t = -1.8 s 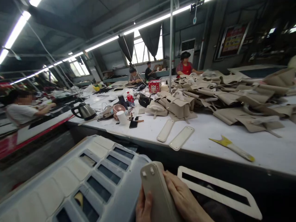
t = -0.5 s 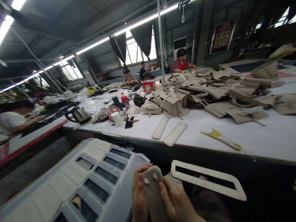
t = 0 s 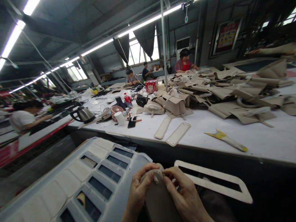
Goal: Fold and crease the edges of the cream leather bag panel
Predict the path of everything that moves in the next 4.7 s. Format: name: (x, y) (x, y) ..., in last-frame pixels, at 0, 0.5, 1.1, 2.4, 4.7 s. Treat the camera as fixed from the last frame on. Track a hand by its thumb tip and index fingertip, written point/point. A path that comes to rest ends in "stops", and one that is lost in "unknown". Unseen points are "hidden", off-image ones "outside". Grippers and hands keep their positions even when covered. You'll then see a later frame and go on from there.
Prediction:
beige leather bag with studded base panel: (158, 197) (161, 195) (164, 197) (166, 196) (151, 217)
left hand: (153, 172)/(157, 169) (150, 173)/(157, 174) (152, 172)/(159, 174) (149, 165)/(163, 165) outside/(140, 205)
right hand: (165, 179)/(161, 180) (160, 175)/(157, 177) (164, 177)/(165, 177) (168, 167)/(167, 171) (155, 194)/(155, 183)

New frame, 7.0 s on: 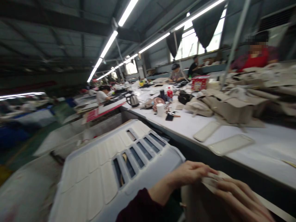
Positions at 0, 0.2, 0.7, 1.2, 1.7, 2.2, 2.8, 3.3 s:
beige leather bag with studded base panel: (206, 200) (211, 209) (212, 210) (212, 212) (213, 214) (218, 219) (215, 217) (217, 216)
left hand: (212, 172)/(220, 175) (210, 169)/(222, 174) (217, 176)/(227, 178) (221, 180)/(224, 179) (223, 184)/(226, 182) (215, 172)/(223, 178) (207, 166)/(223, 174) (213, 175)/(218, 176)
right hand: (222, 207)/(211, 197) (232, 201)/(217, 194) (230, 198)/(229, 204) (228, 198)/(222, 198) outside/(219, 219) outside (217, 181)/(215, 182) (226, 190)/(228, 184)

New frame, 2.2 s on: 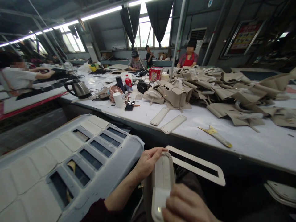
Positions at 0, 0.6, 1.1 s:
left hand: (161, 149)/(167, 152) (155, 147)/(167, 149) (160, 153)/(164, 152)
right hand: (168, 199)/(160, 201) (162, 156)/(161, 158) (168, 160)/(170, 155)

